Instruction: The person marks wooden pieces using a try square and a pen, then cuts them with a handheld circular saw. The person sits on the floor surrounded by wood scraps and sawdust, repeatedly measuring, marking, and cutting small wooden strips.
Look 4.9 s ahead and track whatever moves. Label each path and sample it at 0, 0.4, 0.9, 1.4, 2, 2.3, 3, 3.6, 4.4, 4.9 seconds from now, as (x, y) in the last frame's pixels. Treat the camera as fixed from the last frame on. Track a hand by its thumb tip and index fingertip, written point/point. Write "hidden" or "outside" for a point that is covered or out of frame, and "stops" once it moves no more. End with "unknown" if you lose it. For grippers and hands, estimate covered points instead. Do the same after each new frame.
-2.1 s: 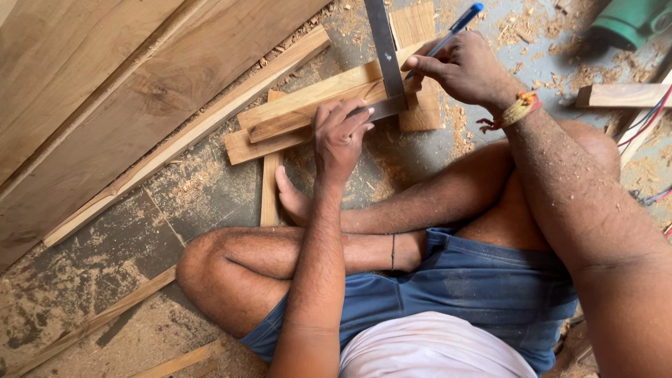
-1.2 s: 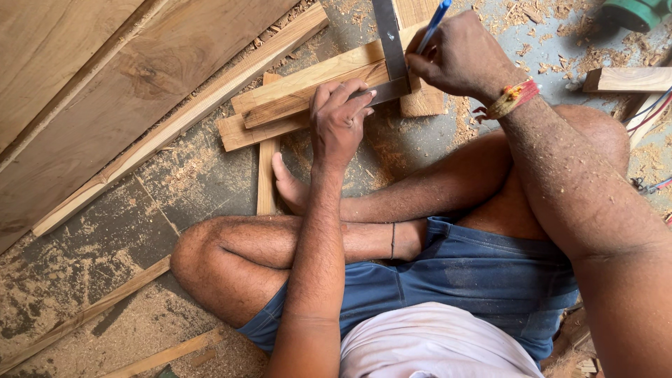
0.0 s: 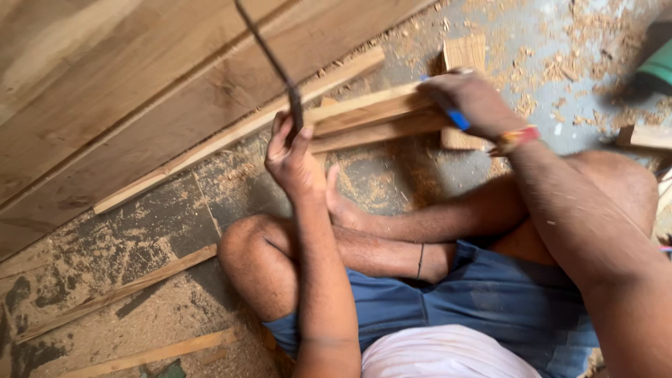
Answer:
metal try square: (284, 76) (315, 71) (363, 83) (273, 97) (332, 75) (375, 85) (319, 76) (323, 78) (269, 99) (273, 93)
blue pen: (446, 107) (606, 58) (486, 108) (461, 144) (427, 134) (435, 111) (423, 122) (563, 63) (409, 139) (410, 151)
short wooden strip: (373, 111) (529, 46) (515, 95) stops
short wooden strip: (373, 133) (373, 133) (373, 133) (362, 176) (334, 162) (328, 148) (369, 127) (526, 49) (500, 32) (500, 32)
short wooden strip: hidden (374, 134) (374, 134) (374, 134) (374, 134) (374, 134) (374, 134) (374, 134) (339, 153) (344, 158)
left hand: (308, 128)/(293, 119) (340, 131)/(323, 121) (376, 141)/(365, 128) (303, 138)/(288, 132) (339, 136)/(330, 129) (374, 141)/(370, 133) (339, 137)/(325, 128) (343, 135)/(329, 124) (297, 138)/(280, 132) (298, 138)/(283, 132)
right hand: (435, 99)/(423, 88) (575, 57)/(585, 48) (454, 115)/(480, 101) (447, 143)/(457, 116) (416, 132)/(410, 115) (423, 113)/(422, 96) (423, 111)/(415, 101) (571, 54)/(583, 42) (412, 138)/(408, 119) (404, 139)/(404, 131)

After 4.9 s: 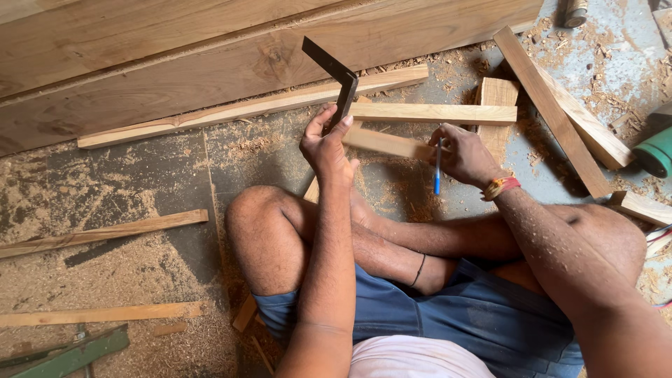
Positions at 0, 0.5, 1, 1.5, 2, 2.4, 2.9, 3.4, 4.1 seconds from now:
metal try square: (337, 70) (383, 68) (476, 89) (498, 81) (492, 86) (492, 89) (493, 91) (492, 93) (408, 84)
blue pen: (438, 163) (473, 131) (533, 138) (547, 116) (558, 88) (539, 99) (534, 98) (539, 130) (490, 114)
short wooden strip: (391, 145) (419, 108) (438, 102) (429, 95) (417, 104) (411, 108) (411, 108) (411, 108) (420, 103)
left hand: (347, 118)/(333, 110) (380, 129)/(376, 124) (441, 132)/(440, 129) (462, 127)/(466, 123) (458, 128)/(465, 126) (457, 128)/(465, 127) (457, 131)/(466, 127) (459, 132)/(465, 129) (438, 129)/(427, 111)
right hand: (435, 150)/(437, 143) (468, 116)/(468, 106) (526, 122)/(529, 113) (528, 103)/(528, 102) (524, 98)/(522, 97) (515, 109)/(513, 105) (512, 109)/(511, 106) (510, 122)/(505, 119) (475, 120)/(461, 95)

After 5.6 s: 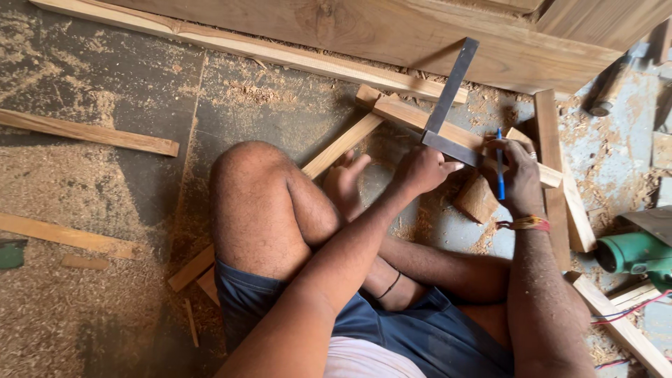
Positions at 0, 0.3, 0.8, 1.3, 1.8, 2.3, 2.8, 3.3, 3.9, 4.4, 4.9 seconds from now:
metal try square: (444, 103) (441, 97) (438, 112) (426, 124) (418, 126) (420, 125) (428, 103) (427, 102) (436, 101) (437, 104) (430, 128)
blue pen: (500, 165) (494, 163) (488, 179) (480, 184) (481, 181) (514, 171) (426, 104) (418, 107) (436, 110) (437, 119) (467, 122)
short wooden strip: (462, 139) (471, 143) (467, 167) (452, 170) (438, 167) (439, 173) (373, 142) stops
short pale wooden strip: (404, 124) (404, 124) (394, 140) (397, 152) (394, 145) stops
left hand: (456, 169)/(436, 172) (463, 133)/(480, 111) (455, 152)/(460, 145) (460, 161)/(469, 150) (452, 169)/(460, 169) (442, 163)/(457, 170) (455, 165)/(455, 164) (451, 160)/(451, 158) (463, 159)/(467, 159) (463, 168)/(461, 170) (467, 171)/(464, 172)
right hand: (479, 161)/(489, 145) (472, 159)/(488, 138) (468, 181)/(480, 156) (456, 189)/(469, 170) (448, 187)/(471, 171) (497, 151)/(489, 147) (405, 123)/(406, 132) (399, 129)/(405, 133) (407, 119)/(409, 119) (413, 134)/(413, 130) (438, 125)/(439, 125)

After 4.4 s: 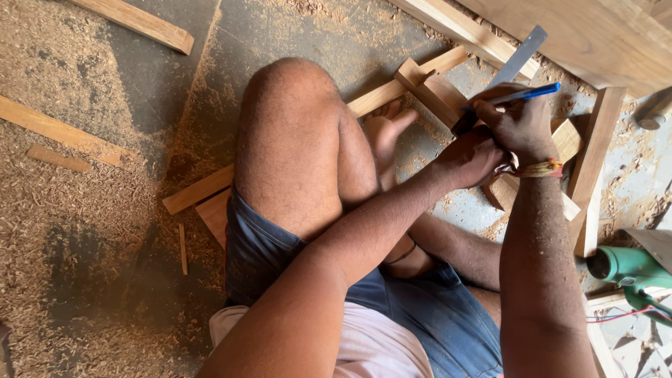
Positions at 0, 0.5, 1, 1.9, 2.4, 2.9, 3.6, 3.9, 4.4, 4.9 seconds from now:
metal try square: (501, 78) (486, 103) (501, 90) (503, 86) (503, 88) (503, 84) (488, 101) (499, 100) stops
blue pen: (514, 97) (552, 112) (535, 100) (516, 99) (518, 99) (529, 98) (542, 174) (545, 178) (544, 178) (550, 181)
short wooden strip: (449, 96) (449, 96) (449, 96) (449, 96) (449, 96) (449, 96) (511, 153) (517, 144) (521, 145) (516, 139)
left hand: (498, 158)/(493, 159) (506, 163)/(502, 163) (508, 161)/(499, 166) (503, 171)/(496, 168) (504, 167)/(495, 168) (512, 161)/(505, 162) (501, 155)/(509, 164) (508, 158)/(510, 169) (509, 166)/(511, 171) (513, 169)/(518, 171)
right hand: (477, 105)/(477, 99) (516, 104)/(515, 104) (493, 111)/(490, 109) (481, 116)/(480, 111) (484, 115)/(482, 109) (490, 109)/(490, 107) (515, 174)/(521, 149) (518, 171)/(533, 151) (510, 175)/(536, 158) (514, 181)/(534, 161)

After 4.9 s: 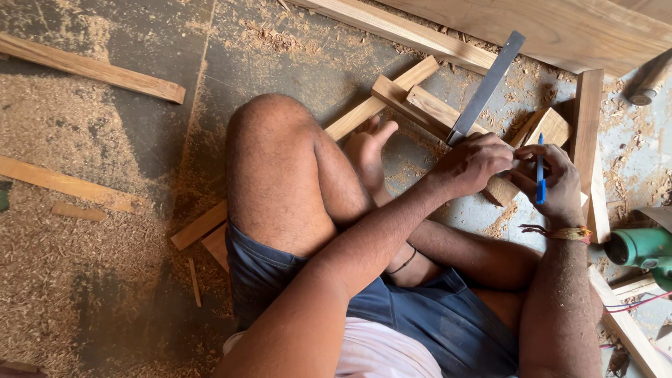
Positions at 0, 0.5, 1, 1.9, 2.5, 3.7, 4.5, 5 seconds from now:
metal try square: (475, 105) (474, 108) (489, 87) (484, 91) (488, 90) (520, 129) (547, 155) (557, 160)
blue pen: (541, 170) (574, 161) (498, 94) (487, 99) (493, 95) (601, 199) (590, 185) (600, 186)
short wooden strip: (488, 139) (500, 154) (440, 117) (440, 117) (440, 117) (516, 145) (488, 137) (485, 133)
left hand: (504, 164)/(510, 165) (495, 160)/(506, 166) (498, 168)/(494, 170) (496, 170)/(491, 168) (495, 169)/(492, 173) (466, 146)/(480, 138) (493, 175)/(504, 170) (503, 182)/(514, 176)
right hand: (505, 176)/(521, 154) (552, 141)/(547, 127) (471, 113)/(468, 115) (459, 118)/(460, 121) (468, 112)/(466, 115) (575, 195)/(582, 187) (584, 176)/(569, 171) (575, 189)/(570, 184)

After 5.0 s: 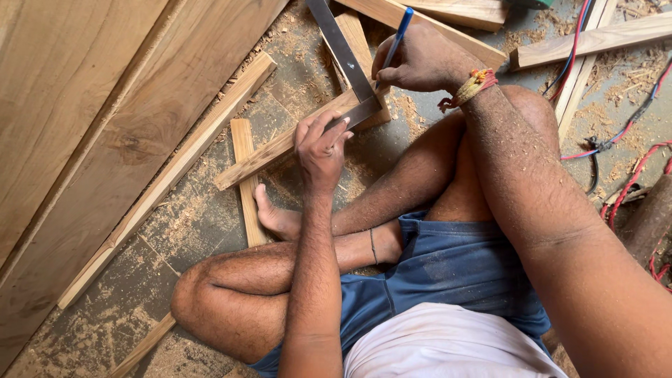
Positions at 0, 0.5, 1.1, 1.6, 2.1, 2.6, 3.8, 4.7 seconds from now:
metal try square: (353, 71) (355, 76) (353, 72) (351, 70) (341, 71) (138, 112) (130, 133) (190, 103)
blue pen: (395, 44) (391, 57) (393, 65) (396, 72) (398, 76) (331, 100) (318, 120) (334, 104)
short wooden strip: (294, 139) (294, 139) (294, 139) (294, 139) (294, 139) (301, 115) (312, 121) (300, 138)
left hand: (351, 133)/(347, 124) (350, 131)/(348, 123) (350, 132)/(347, 124) (348, 130)/(346, 119) (341, 126)/(337, 118) (198, 170)/(177, 166) (203, 181)/(178, 180) (236, 169)/(220, 163)
right hand: (383, 75)/(380, 72) (383, 84)/(379, 76) (373, 80)/(372, 77) (373, 78)/(368, 67) (376, 78)/(366, 69) (320, 102)/(308, 96) (315, 123)/(298, 108) (331, 110)/(317, 93)

